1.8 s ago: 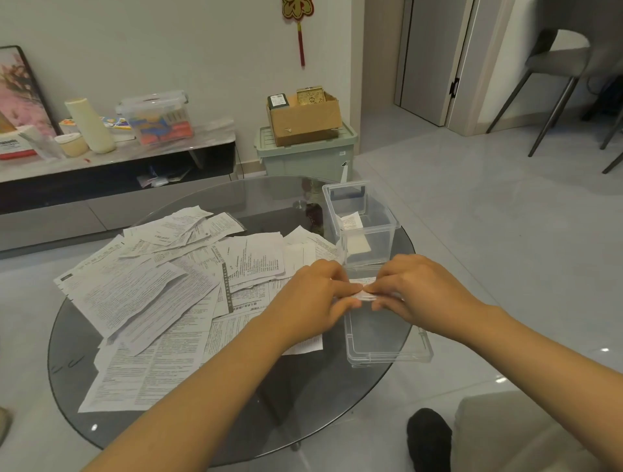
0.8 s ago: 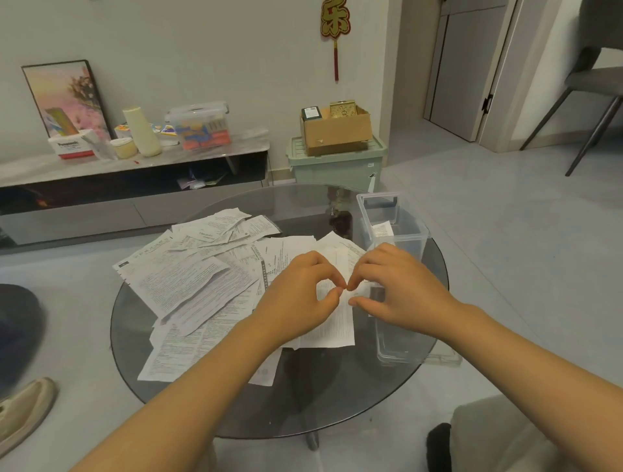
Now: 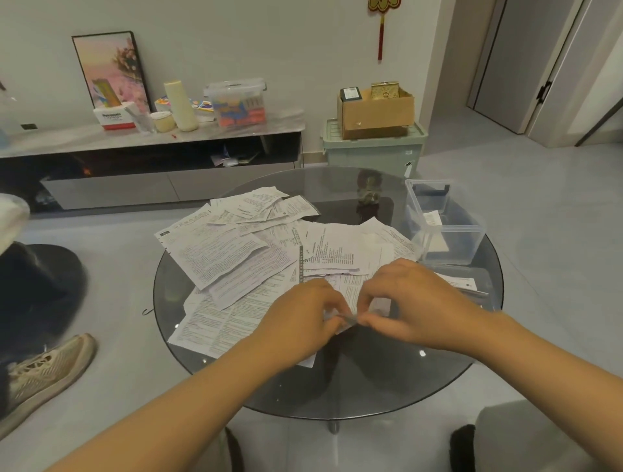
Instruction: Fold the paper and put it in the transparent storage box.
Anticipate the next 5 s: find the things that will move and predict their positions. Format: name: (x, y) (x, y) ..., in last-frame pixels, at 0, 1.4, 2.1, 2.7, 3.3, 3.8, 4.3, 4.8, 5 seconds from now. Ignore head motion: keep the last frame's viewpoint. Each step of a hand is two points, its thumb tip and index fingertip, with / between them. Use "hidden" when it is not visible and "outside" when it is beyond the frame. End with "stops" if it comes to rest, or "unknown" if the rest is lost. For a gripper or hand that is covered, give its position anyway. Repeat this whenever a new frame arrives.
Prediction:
large white printed leaflet: (346, 307) (306, 220) (315, 35) (288, 278) (296, 309) (308, 317) (311, 312) (312, 311) (306, 313)
left hand: (351, 317)/(352, 316) (297, 190)/(306, 188) (234, 11)/(251, 26) (234, 243)/(248, 245) (272, 296)/(255, 260) (315, 340)/(313, 315) (332, 368)/(334, 336) (311, 330)/(319, 334) (307, 332)/(315, 322)
right hand: (351, 313)/(351, 304) (358, 137)/(362, 136) outside (349, 231)/(355, 212) (349, 304)/(339, 240) (348, 337)/(330, 286) (352, 350)/(343, 340) (353, 326)/(354, 325) (345, 313)/(353, 316)

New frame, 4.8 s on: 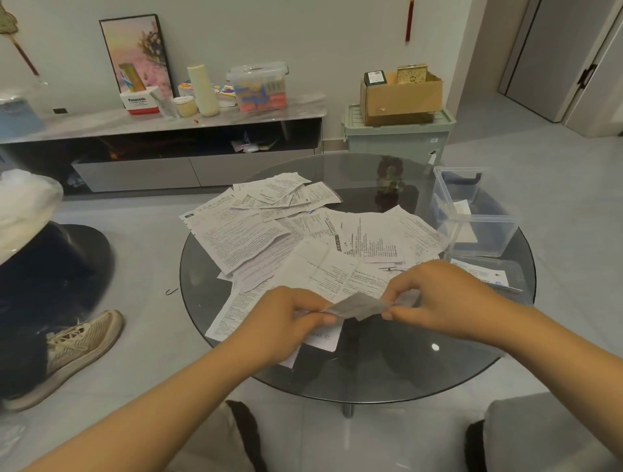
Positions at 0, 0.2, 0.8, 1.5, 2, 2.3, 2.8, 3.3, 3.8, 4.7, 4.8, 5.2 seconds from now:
large white printed leaflet: (346, 290) (344, 292) (331, 291) (327, 303) (338, 309) (345, 299) (354, 298) (365, 290) (369, 299) (373, 314) (371, 313) (365, 304)
left hand: (333, 313)/(342, 318) (331, 315)/(338, 306) (316, 308)/(293, 270) (318, 330)/(317, 276) (319, 340)/(330, 308) (323, 320)/(327, 323) (352, 310)/(343, 299) (355, 302)/(339, 249) (347, 300)/(354, 276) (384, 363)/(372, 325) (375, 341)/(365, 327) (359, 304)/(351, 293)
right hand: (377, 312)/(377, 311) (370, 297)/(378, 301) (348, 304)/(361, 233) (335, 317)/(319, 303) (352, 355)/(340, 309) (353, 364)/(338, 311) (374, 307)/(359, 288) (374, 310)/(366, 278) (378, 318)/(359, 290) (376, 333)/(376, 336) (374, 327)/(375, 333) (372, 308)/(364, 262)

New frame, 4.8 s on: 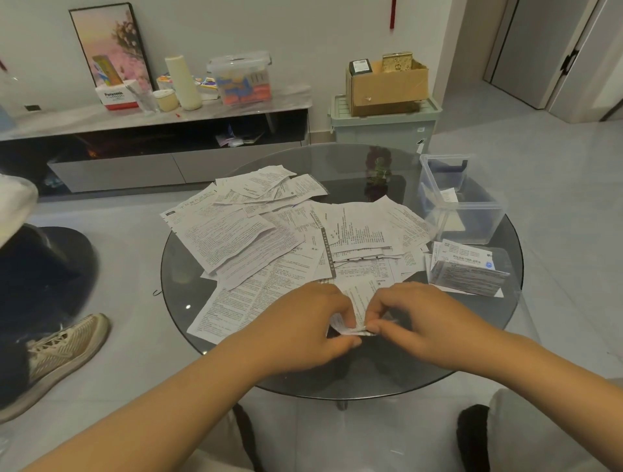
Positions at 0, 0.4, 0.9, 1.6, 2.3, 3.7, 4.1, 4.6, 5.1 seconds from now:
stack of folded leaflets: (465, 268) (465, 268) (465, 268) (465, 268) (465, 268) (465, 268) (472, 258) (493, 142) (490, 152)
large white printed leaflet: (359, 308) (354, 298) (350, 299) (377, 269) (477, 262) (456, 275) (461, 250) (475, 155) (483, 163)
left hand: (364, 337)/(354, 323) (347, 299)/(339, 288) (352, 320)/(340, 293) (357, 274)/(368, 261) (452, 265)/(461, 250) (454, 272)/(448, 248) (450, 250)/(448, 232) (461, 141)/(462, 151) (457, 180)/(458, 155)
right hand: (363, 322)/(364, 328) (361, 302)/(351, 256) (360, 322)/(361, 308) (397, 275)/(384, 267) (493, 266)/(496, 239) (466, 284)/(455, 266) (472, 287)/(469, 262) (493, 164)/(490, 171) (496, 159)/(495, 166)

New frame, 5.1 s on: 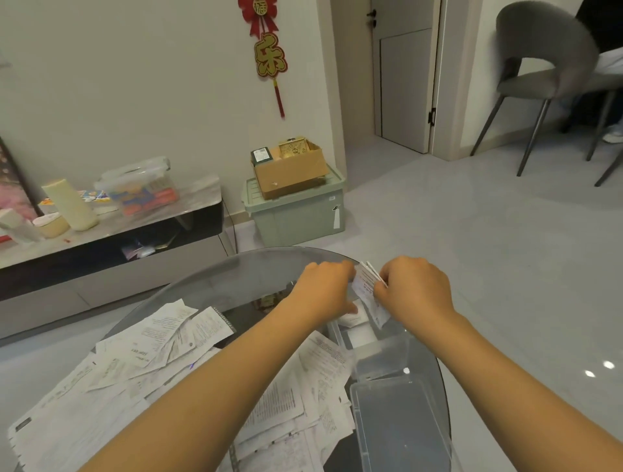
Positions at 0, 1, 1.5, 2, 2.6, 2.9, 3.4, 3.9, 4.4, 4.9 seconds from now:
stack of folded leaflets: (372, 290) (373, 283) (377, 288) (362, 292) (346, 303) (338, 313) (338, 329) (340, 315) (337, 314) (343, 315)
large white printed leaflet: (375, 284) (375, 277) (379, 279) (364, 284) (350, 295) (343, 306) (342, 323) (344, 307) (344, 307) (355, 306)
small folded white paper: (354, 314) (352, 284) (357, 271) (348, 291) (340, 299) hidden hidden hidden hidden hidden
left hand: (358, 301)/(352, 271) (338, 278)/(333, 287) (342, 279)/(349, 291) (352, 285)/(346, 293) (349, 300)/(342, 287) (325, 294)/(335, 275) (321, 296)/(330, 292) (320, 298)/(332, 287) (314, 308)/(326, 282) (268, 406)/(276, 369)
right hand: (385, 278)/(387, 285) (380, 277)/(385, 281) (379, 279)/(387, 285) (366, 286)/(372, 295) (347, 304)/(347, 305) (349, 306)/(349, 309) (340, 334)/(326, 323) (360, 314)/(344, 318) (349, 293)/(330, 288) (289, 400)/(272, 379)

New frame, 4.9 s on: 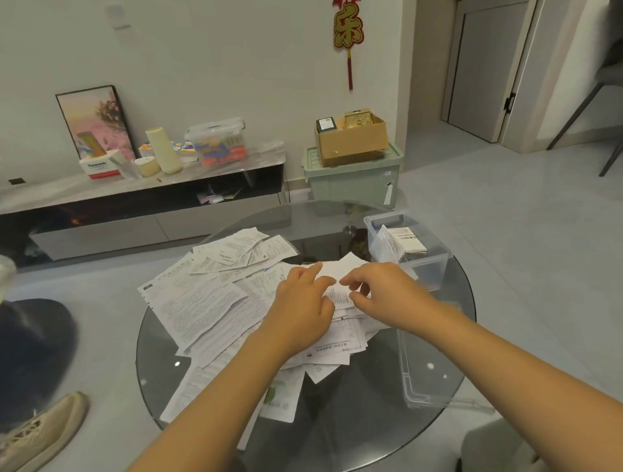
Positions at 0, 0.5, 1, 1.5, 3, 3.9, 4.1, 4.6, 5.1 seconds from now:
white printed sheet with heading: (338, 292) (323, 292) (318, 294) (296, 304) (312, 318) (319, 322) stops
left hand: (331, 290)/(338, 271) (326, 317)/(321, 291) (306, 307)/(300, 278) (279, 317)/(278, 289) (295, 318)/(295, 311) (320, 346)/(317, 313) (311, 323)/(309, 332) (305, 316)/(300, 319) (305, 320)/(303, 294)
right hand: (348, 287)/(335, 275) (336, 314)/(329, 293) (333, 311)/(328, 296) (316, 315)/(311, 291) (335, 299)/(345, 305) (326, 345)/(315, 314) (340, 323)/(344, 333) (333, 314)/(339, 317) (332, 312)/(316, 289)

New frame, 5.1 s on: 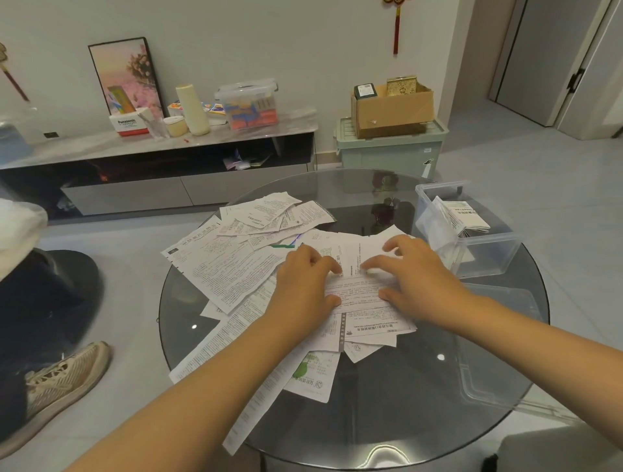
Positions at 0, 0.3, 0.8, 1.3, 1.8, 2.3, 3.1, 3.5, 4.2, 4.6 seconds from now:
white printed sheet with heading: (359, 293) (360, 298) (371, 308) (371, 299) (366, 286) (358, 279) (360, 284) (381, 270) (495, 305) (499, 304)
left hand: (342, 291)/(341, 263) (361, 306)/(350, 289) (364, 309)/(365, 299) (385, 327)/(373, 303) (362, 284)/(351, 295) (351, 293)/(334, 235) (354, 292)/(352, 280) (374, 267)/(380, 257) (486, 328)/(486, 322) (486, 318)/(490, 314)
right hand: (373, 285)/(356, 259) (365, 299)/(355, 272) (374, 305)/(366, 291) (382, 306)/(370, 301) (369, 288)/(382, 294) (358, 288)/(355, 254) (359, 292)/(347, 272) (389, 264)/(375, 254) (512, 321)/(484, 298) (512, 314)/(495, 291)

